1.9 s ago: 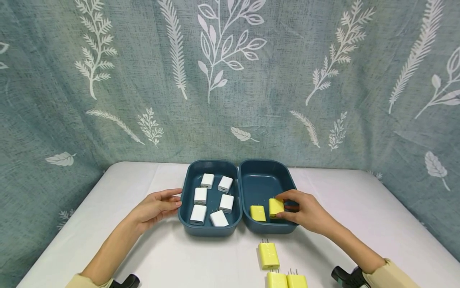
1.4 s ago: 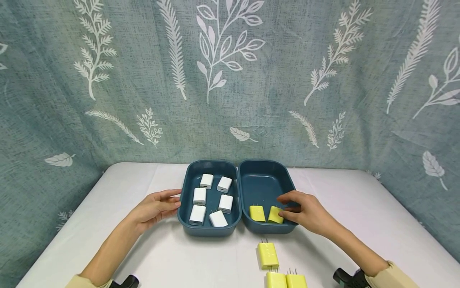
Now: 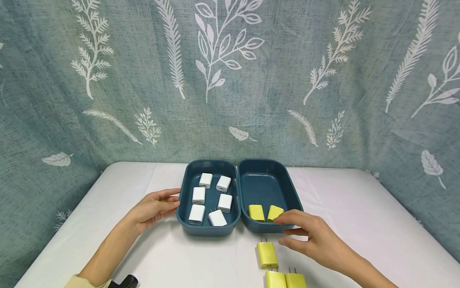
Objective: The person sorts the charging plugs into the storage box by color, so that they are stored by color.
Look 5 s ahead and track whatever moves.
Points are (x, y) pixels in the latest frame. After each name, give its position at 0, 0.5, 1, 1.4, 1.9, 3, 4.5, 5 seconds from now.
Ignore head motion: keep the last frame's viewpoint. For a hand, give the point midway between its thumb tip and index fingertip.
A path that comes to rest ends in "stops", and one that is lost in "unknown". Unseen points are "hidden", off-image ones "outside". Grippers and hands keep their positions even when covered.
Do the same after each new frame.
yellow charging plug: (267, 254) (267, 254) (267, 254) (267, 254) (267, 254) (276, 241) (272, 192) (263, 188)
right hand: (280, 229) (275, 242) (272, 248) (271, 250) (271, 249) (282, 237) (276, 189) (268, 186)

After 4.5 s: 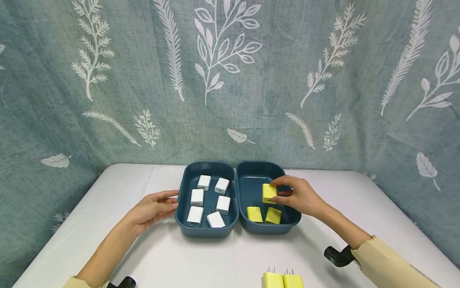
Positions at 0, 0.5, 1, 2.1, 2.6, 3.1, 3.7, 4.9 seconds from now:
yellow charging plug: (270, 193) (261, 189) (253, 191) (250, 196) stops
right hand: (274, 191) (266, 187) (259, 188) (256, 186) (266, 183) (281, 197) (294, 242) (295, 278)

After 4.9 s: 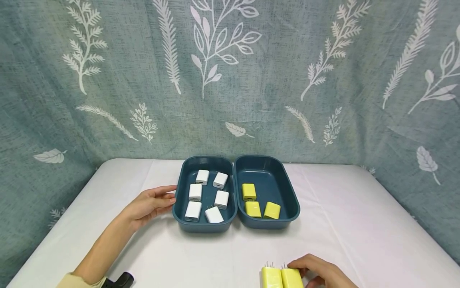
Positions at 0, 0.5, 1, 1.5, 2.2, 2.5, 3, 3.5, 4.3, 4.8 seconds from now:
yellow charging plug: (292, 278) (294, 273) (294, 253) (291, 212) (276, 186) (270, 185) (265, 188) (264, 194) stops
right hand: (293, 273) (296, 264) (299, 245) (296, 208) (281, 182) (274, 182) (269, 184) (267, 187) (270, 183) (275, 202)

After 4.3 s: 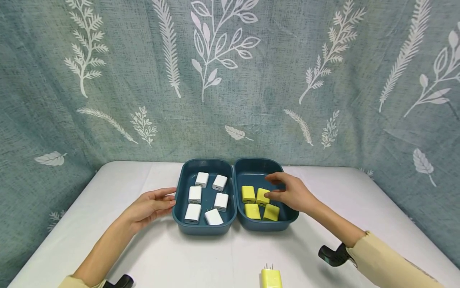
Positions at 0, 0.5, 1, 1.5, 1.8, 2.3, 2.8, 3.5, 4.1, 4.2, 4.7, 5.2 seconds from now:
yellow charging plug: (271, 279) (271, 279) (271, 279) (271, 279) (271, 279) (270, 279) (271, 275) (274, 246) (277, 204) (276, 201) (273, 186) (267, 174)
right hand: (269, 185) (275, 204) (277, 239) (278, 260) (278, 274) (274, 277) (273, 271) (279, 240) (284, 203) (283, 199) (279, 184) (274, 172)

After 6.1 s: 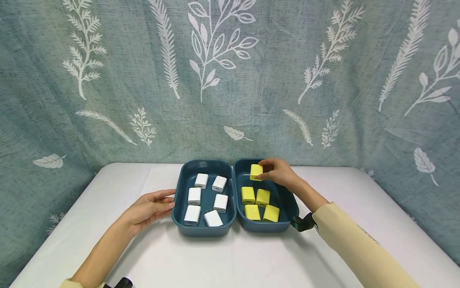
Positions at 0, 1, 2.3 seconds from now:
yellow charging plug: (257, 172) (252, 177) (252, 182)

